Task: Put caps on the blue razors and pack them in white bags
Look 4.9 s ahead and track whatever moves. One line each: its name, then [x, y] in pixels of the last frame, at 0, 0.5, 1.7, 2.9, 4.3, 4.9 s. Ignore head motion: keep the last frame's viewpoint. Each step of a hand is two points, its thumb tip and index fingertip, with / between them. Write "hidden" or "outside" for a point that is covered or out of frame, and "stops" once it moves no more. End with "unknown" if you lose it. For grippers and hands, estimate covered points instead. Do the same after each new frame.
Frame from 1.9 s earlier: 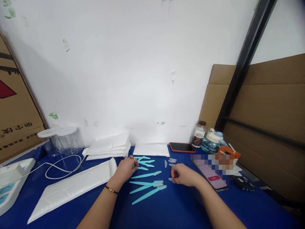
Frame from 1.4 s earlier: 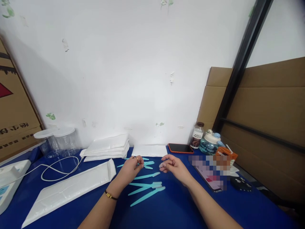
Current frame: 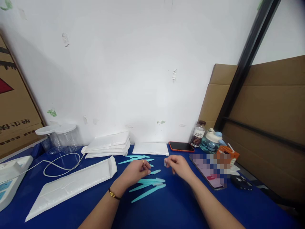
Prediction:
blue razor: [142, 162] [142, 162] [147, 163] [146, 175] hidden hidden
blue razor: hidden [142, 160] hidden [141, 161] [148, 165] [146, 171]
clear razor cap: [165, 163] [163, 163] [158, 160] hidden hidden hidden
clear razor cap: hidden hidden hidden [172, 164] [159, 163] hidden
left hand: [148, 170]/[148, 170] [138, 166]/[141, 161] [151, 162]/[150, 164] [140, 164]/[141, 161] [148, 163]/[147, 168] [129, 163]/[129, 161]
right hand: [165, 160]/[167, 166] [166, 164]/[162, 166] [162, 158]/[161, 157] [173, 165]/[173, 166] [161, 163]/[163, 163] [174, 160]/[172, 161]

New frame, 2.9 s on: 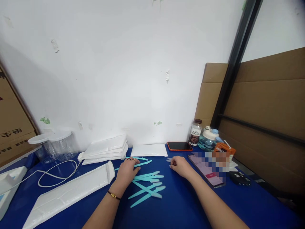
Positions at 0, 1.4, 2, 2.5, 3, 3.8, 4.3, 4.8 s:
blue razor: [140, 164] [146, 168] [145, 174] [145, 174] hidden hidden hidden hidden
blue razor: [119, 168] [119, 168] [129, 165] [140, 166] [145, 170] [148, 173] [148, 173] hidden
blue razor: [137, 158] [137, 158] [137, 158] [137, 158] [137, 158] [136, 162] [138, 162] [144, 164]
clear razor cap: [171, 165] [157, 165] hidden hidden hidden hidden hidden hidden
clear razor cap: [169, 160] hidden [168, 160] [161, 165] [155, 169] hidden hidden hidden
clear razor cap: hidden hidden hidden hidden [171, 158] [168, 162] [161, 163] [159, 162]
left hand: [139, 167]/[139, 164] [146, 166]/[145, 171] [127, 167]/[128, 165] [138, 167]/[138, 168] [143, 170]/[144, 171] [136, 164]/[137, 159] [135, 164]/[136, 162] [141, 164]/[140, 166]
right hand: [172, 166]/[172, 167] [159, 165]/[161, 165] [172, 161]/[171, 162] [164, 167]/[164, 167] [158, 170]/[156, 170] [170, 162]/[169, 163] [164, 164]/[163, 162] [161, 162]/[161, 160]

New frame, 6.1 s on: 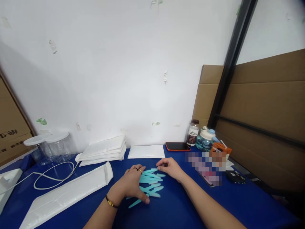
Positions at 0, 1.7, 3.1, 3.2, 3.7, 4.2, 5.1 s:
white padded mailer bag: [68, 194] [68, 194] [139, 177] [140, 177] [141, 180] [126, 179] [141, 160]
bunch of blue razors: [150, 183] [154, 176] [166, 163] [168, 163] [155, 156] [125, 172] hidden
left hand: [146, 197]/[147, 167] [164, 184]/[158, 190] [144, 188]/[144, 169] [143, 188]/[143, 170] [150, 196]/[145, 158] [135, 187]/[131, 156] [121, 164]/[122, 146]
right hand: [158, 167]/[157, 166] [148, 175]/[153, 153] [170, 145]/[172, 151] [171, 145]/[173, 151] [143, 149]/[146, 150] [120, 153]/[123, 150] [151, 133]/[150, 133]

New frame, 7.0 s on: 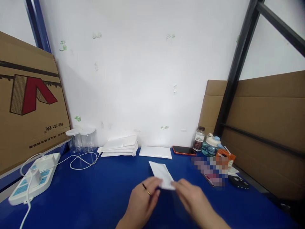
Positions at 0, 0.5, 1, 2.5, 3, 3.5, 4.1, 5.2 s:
white padded mailer bag: [162, 176] [155, 150] stops
white padded mailer bag: [120, 142] [120, 142] [120, 142] [144, 141] [113, 156] [113, 159] [111, 162] [111, 168]
bunch of blue razors: hidden hidden hidden [161, 162] [163, 162] [159, 169] [165, 171] [165, 171]
blue razor: hidden hidden hidden hidden hidden hidden [154, 163] [147, 159]
left hand: [158, 192]/[163, 182] [136, 163]/[134, 156] [138, 172]/[141, 162] [150, 135]/[149, 130] [107, 149]/[111, 144] unknown
right hand: [179, 189]/[170, 185] [164, 148]/[165, 148] [151, 151]/[149, 144] [159, 155]/[157, 159] [170, 153]/[168, 160] [165, 157]/[165, 163] [175, 161]/[172, 161] [179, 163]/[179, 163]

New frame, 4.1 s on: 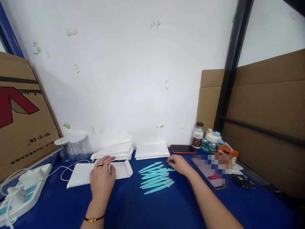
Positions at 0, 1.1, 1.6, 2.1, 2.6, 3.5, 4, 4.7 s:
white padded mailer bag: [99, 173] [96, 181] stops
blue razor: [150, 167] [142, 162] [142, 161] [142, 160] hidden hidden hidden hidden
blue razor: hidden [150, 166] [151, 165] [143, 163] hidden hidden hidden hidden
blue razor: hidden hidden hidden hidden hidden [153, 169] [143, 163] hidden
blue razor: hidden hidden hidden hidden hidden hidden [155, 176] [141, 163]
left hand: [113, 167]/[114, 159] [138, 163]/[139, 163] [148, 165]/[148, 166] [140, 164]/[139, 163] [148, 167]/[148, 169] [151, 169]/[151, 171] [142, 165]/[142, 162] [138, 165]/[139, 163]
right hand: [171, 163]/[168, 163] [176, 165]/[177, 165] [165, 161]/[163, 160] [173, 160]/[173, 159] [162, 165]/[163, 167] [162, 168]/[163, 169] [168, 172]/[169, 170] [172, 163]/[173, 164]

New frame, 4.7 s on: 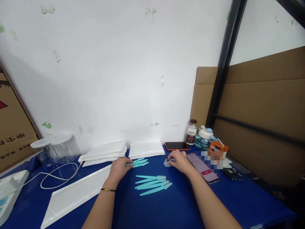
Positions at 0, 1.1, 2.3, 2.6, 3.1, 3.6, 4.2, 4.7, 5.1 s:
blue razor: [150, 177] [138, 167] hidden hidden hidden hidden hidden hidden hidden
blue razor: hidden [150, 184] [148, 175] [136, 165] hidden hidden hidden hidden hidden
blue razor: [152, 186] [152, 186] [152, 186] [152, 186] [151, 175] [139, 168] hidden hidden hidden
blue razor: [155, 190] [155, 190] [155, 190] [155, 190] [155, 190] [155, 192] [143, 164] [146, 166] [147, 165]
clear razor cap: hidden hidden hidden hidden hidden hidden [167, 161] [159, 159] [157, 162]
left hand: [132, 165]/[133, 163] [139, 167]/[139, 165] [145, 174]/[145, 175] [131, 166]/[132, 165] [147, 177]/[147, 177] [142, 171]/[141, 167] [143, 164]/[142, 168] [147, 164]/[148, 172] [148, 165]/[149, 172]
right hand: [168, 162]/[169, 163] [162, 174]/[163, 171] [159, 174]/[161, 173] [167, 168]/[168, 166] [162, 178]/[164, 177] [169, 190]/[170, 184] [166, 162]/[166, 163] [162, 156]/[161, 158] [159, 160]/[158, 161]

